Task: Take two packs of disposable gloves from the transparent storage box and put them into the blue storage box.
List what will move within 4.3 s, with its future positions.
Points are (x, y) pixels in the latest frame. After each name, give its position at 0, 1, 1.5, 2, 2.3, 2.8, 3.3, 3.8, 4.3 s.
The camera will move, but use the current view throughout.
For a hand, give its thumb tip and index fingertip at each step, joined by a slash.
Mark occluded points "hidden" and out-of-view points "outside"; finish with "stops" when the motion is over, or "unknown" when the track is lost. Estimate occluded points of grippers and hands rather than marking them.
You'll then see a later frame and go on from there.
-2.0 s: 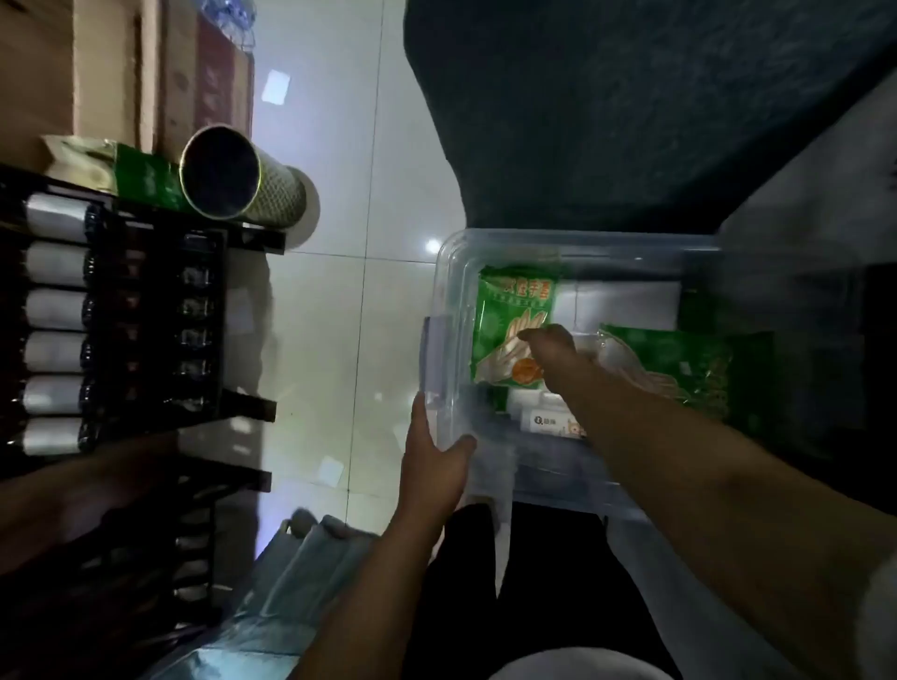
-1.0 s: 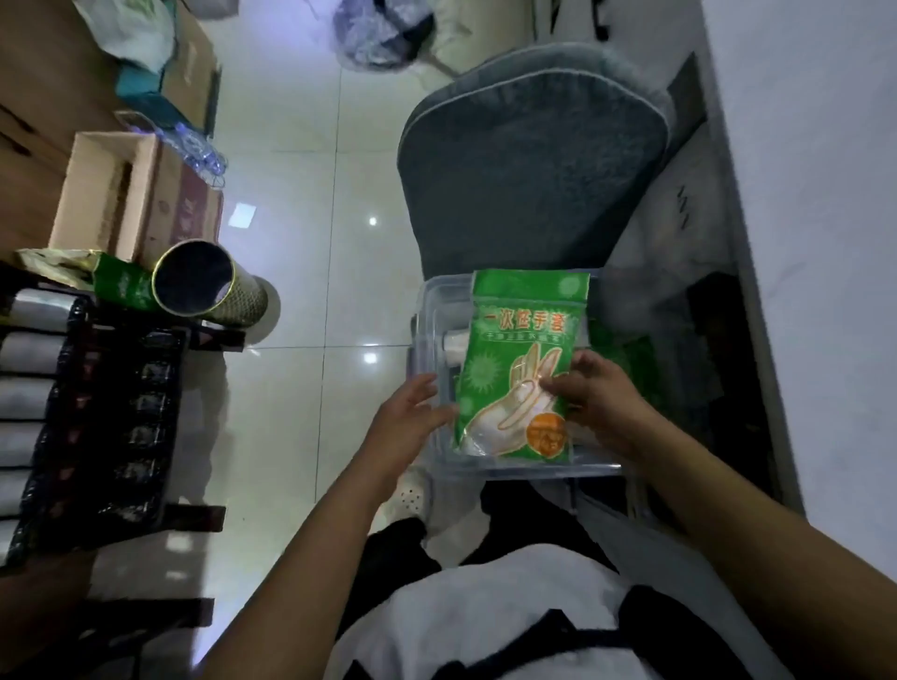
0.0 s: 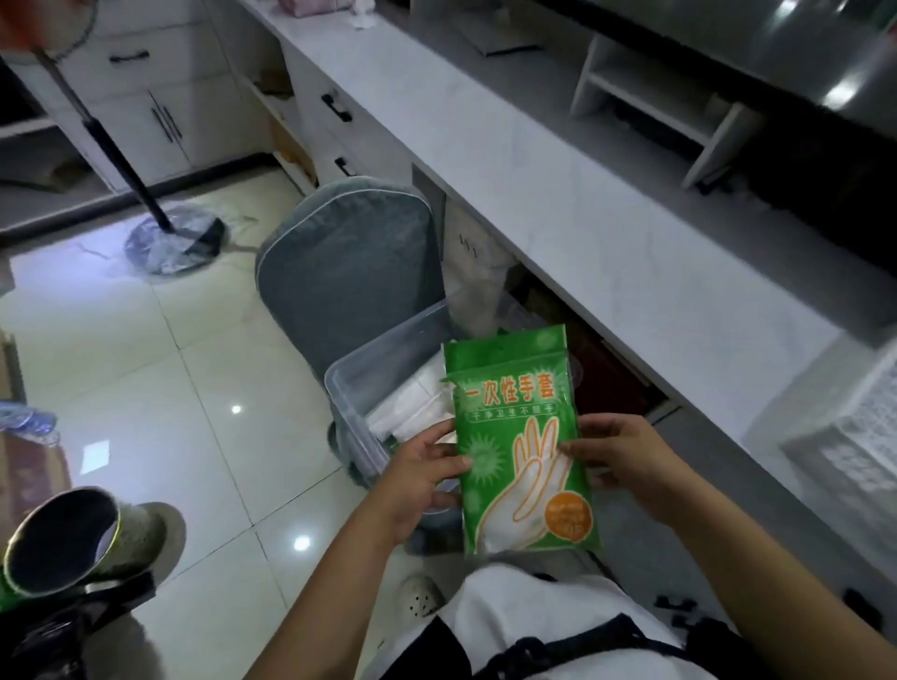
green pack of disposable gloves: (519, 442) (600, 475) (544, 475) (544, 508) (564, 499) (631, 495) (703, 550) outside outside
green pack of disposable gloves: (491, 365) (491, 365) (494, 372) (494, 381) (478, 372) (479, 412) (658, 528) outside outside
left hand: (473, 465)/(466, 423) (462, 426)/(462, 417) (472, 384)/(465, 373) (472, 377)/(468, 373) (453, 380)/(458, 374) (457, 441)/(461, 416) (606, 558)/(632, 517) outside/(750, 679) outside
right hand: (558, 449)/(552, 436) (605, 488)/(602, 475) (549, 490)/(549, 477) (543, 531)/(546, 516) (565, 525)/(568, 507) (640, 507)/(642, 492) (770, 597)/(762, 571) outside outside

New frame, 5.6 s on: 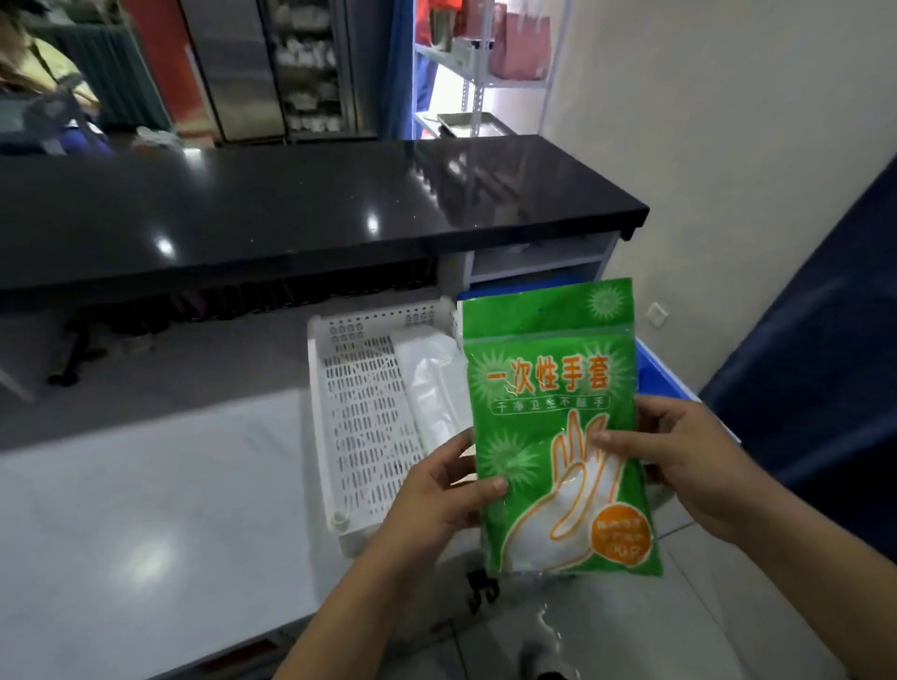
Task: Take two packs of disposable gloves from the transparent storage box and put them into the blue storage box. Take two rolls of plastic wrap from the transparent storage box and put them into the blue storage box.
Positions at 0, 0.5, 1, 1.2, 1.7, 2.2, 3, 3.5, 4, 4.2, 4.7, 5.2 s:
green pack of disposable gloves: (561, 428) (559, 270) (524, 309) (525, 310) (533, 296) stops
green pack of disposable gloves: (555, 430) (570, 262) (542, 289) (546, 288) (554, 268) (554, 267) (571, 288) hidden hidden hidden hidden hidden
left hand: (507, 484)/(498, 426) (519, 388)/(486, 350) (517, 399)/(478, 365) (518, 399)/(481, 366) (517, 397)/(481, 368) (514, 402)/(489, 369) (423, 515)/(374, 468) outside outside outside outside outside
right hand: (597, 440)/(584, 417) (599, 266)/(582, 252) (544, 294)/(525, 289) (537, 293)/(520, 296) (527, 311)/(513, 290) (520, 316)/(510, 294) (453, 435)/(425, 387) outside outside outside outside outside

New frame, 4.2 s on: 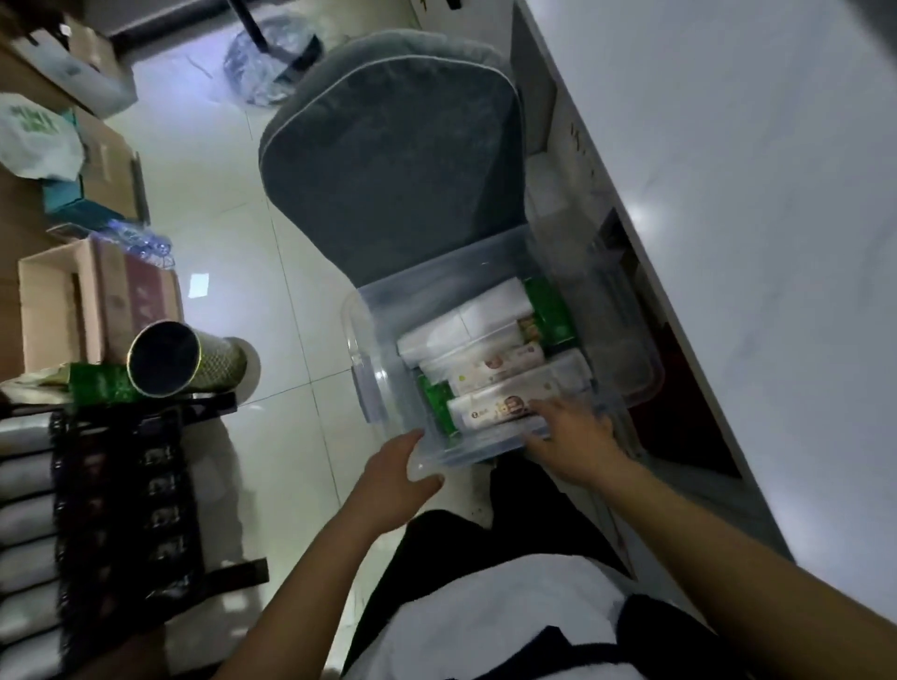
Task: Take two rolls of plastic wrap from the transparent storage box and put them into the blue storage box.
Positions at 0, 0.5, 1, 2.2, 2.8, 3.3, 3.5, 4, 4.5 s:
plastic wrap roll with cartoon label: (507, 405) (507, 405) (512, 401) (435, 387) (415, 369) (399, 387) (458, 462) outside hidden
plastic wrap roll with cartoon label: (495, 369) (495, 369) (495, 369) (491, 367) (490, 361) (566, 462) (610, 637) outside outside
left hand: (443, 474)/(422, 428) (468, 432)/(466, 426) (481, 429)/(470, 405) (427, 416)/(410, 393) (404, 394)/(386, 364) (364, 386)/(361, 362) (395, 456)/(420, 428) outside outside
right hand: (524, 434)/(528, 400) (537, 448)/(535, 426) (535, 453)/(534, 434) (535, 362)/(520, 346) (519, 369)/(527, 349) (572, 502)/(606, 492) outside outside outside

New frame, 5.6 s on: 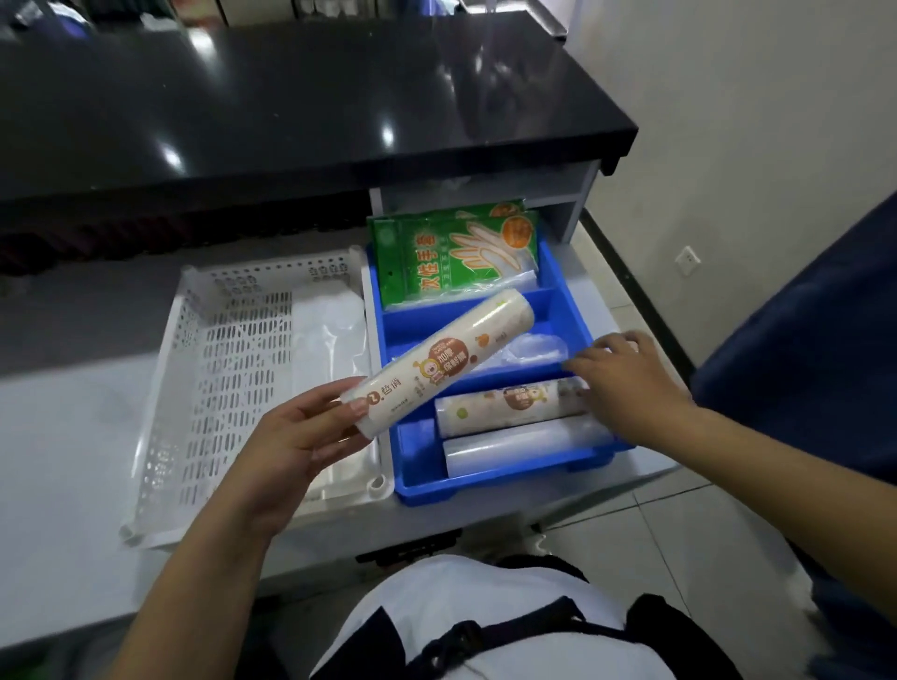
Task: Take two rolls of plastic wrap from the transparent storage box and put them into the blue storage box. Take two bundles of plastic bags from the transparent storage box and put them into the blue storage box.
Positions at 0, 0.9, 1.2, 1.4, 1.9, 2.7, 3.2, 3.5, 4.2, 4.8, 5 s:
plastic wrap roll with cartoon label: (437, 363) (521, 411) (532, 410) stops
plastic wrap roll with cartoon label: (516, 404) (505, 389) stops
left hand: (360, 405)/(365, 382) (468, 416)/(460, 382) (380, 451)/(314, 411) (205, 669)/outside unknown
right hand: (579, 390)/(561, 373) (563, 413)/(534, 381) (448, 413)/(403, 361) (257, 582)/(170, 512) unknown

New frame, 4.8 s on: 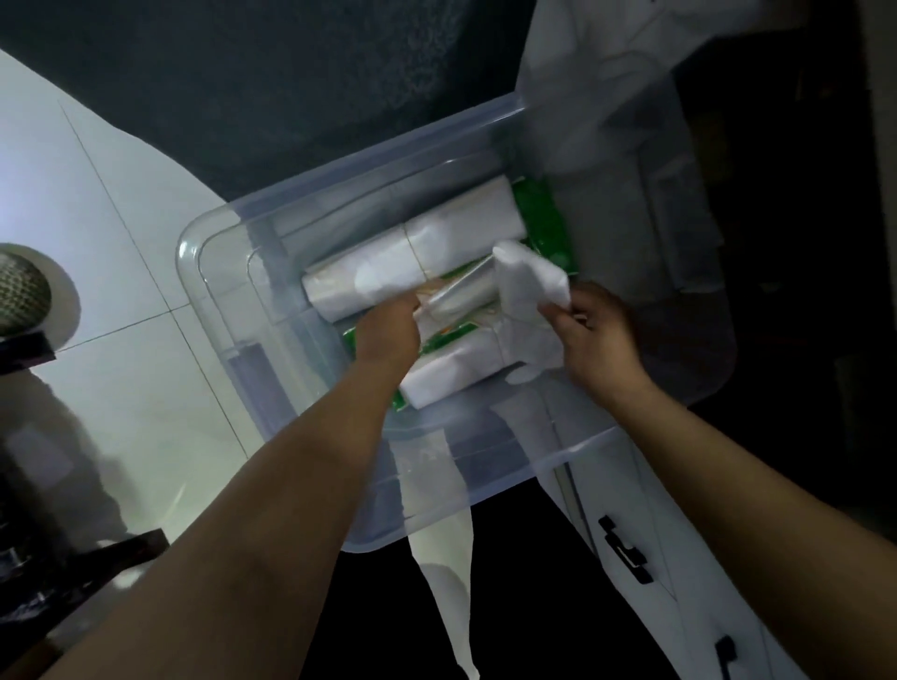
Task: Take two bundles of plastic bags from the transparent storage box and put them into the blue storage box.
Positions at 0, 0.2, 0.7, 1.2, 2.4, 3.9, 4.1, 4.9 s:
bundle of translucent plastic bags: (530, 308) (562, 314) (612, 368) (831, 620) hidden outside outside outside
bundle of translucent plastic bags: (454, 299) (446, 309) (432, 370) (719, 582) hidden outside outside outside
left hand: (405, 317)/(417, 306) (404, 329)/(413, 321) (410, 458)/(400, 396) (566, 650)/(579, 477) unknown
right hand: (541, 306)/(538, 309) (574, 316)/(582, 325) (657, 308)/(661, 327) unknown

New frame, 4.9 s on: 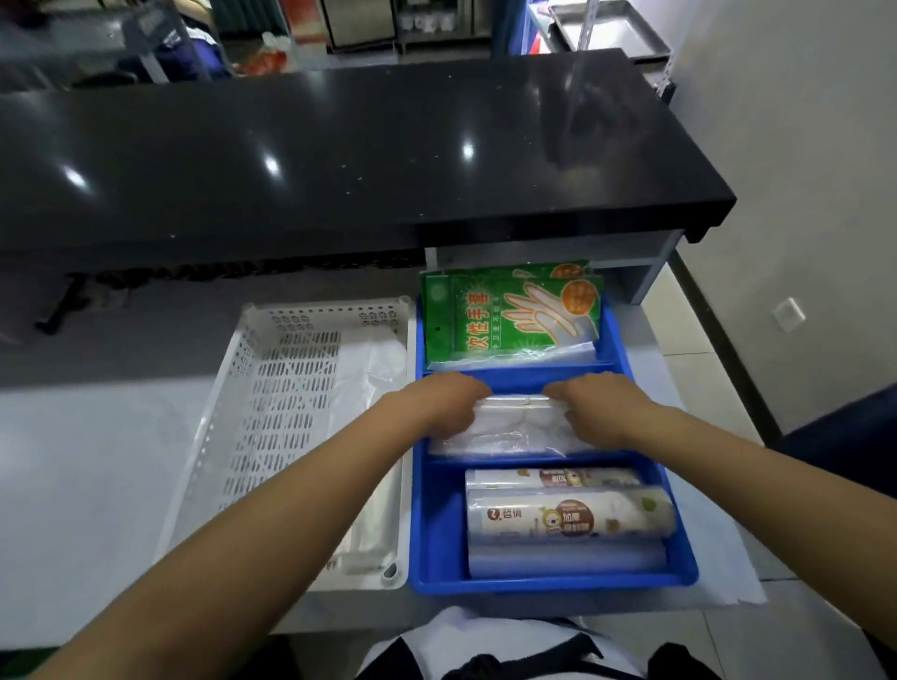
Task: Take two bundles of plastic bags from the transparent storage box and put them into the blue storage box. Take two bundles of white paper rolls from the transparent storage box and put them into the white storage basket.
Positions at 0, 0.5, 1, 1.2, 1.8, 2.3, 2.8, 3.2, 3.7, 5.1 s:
bundle of translucent plastic bags: (516, 423) (527, 389) (537, 390) (543, 402) hidden hidden hidden hidden hidden hidden
bundle of translucent plastic bags: (516, 412) (526, 374) (535, 377) (542, 384) hidden hidden hidden hidden hidden hidden
left hand: (463, 406)/(484, 396) (463, 370)/(485, 341) (456, 412)/(457, 370) (396, 491)/(356, 437) outside outside outside outside outside outside
right hand: (565, 411)/(539, 399) (577, 372)/(564, 353) (530, 398)/(524, 363) (448, 467)/(432, 418) outside outside outside outside outside outside

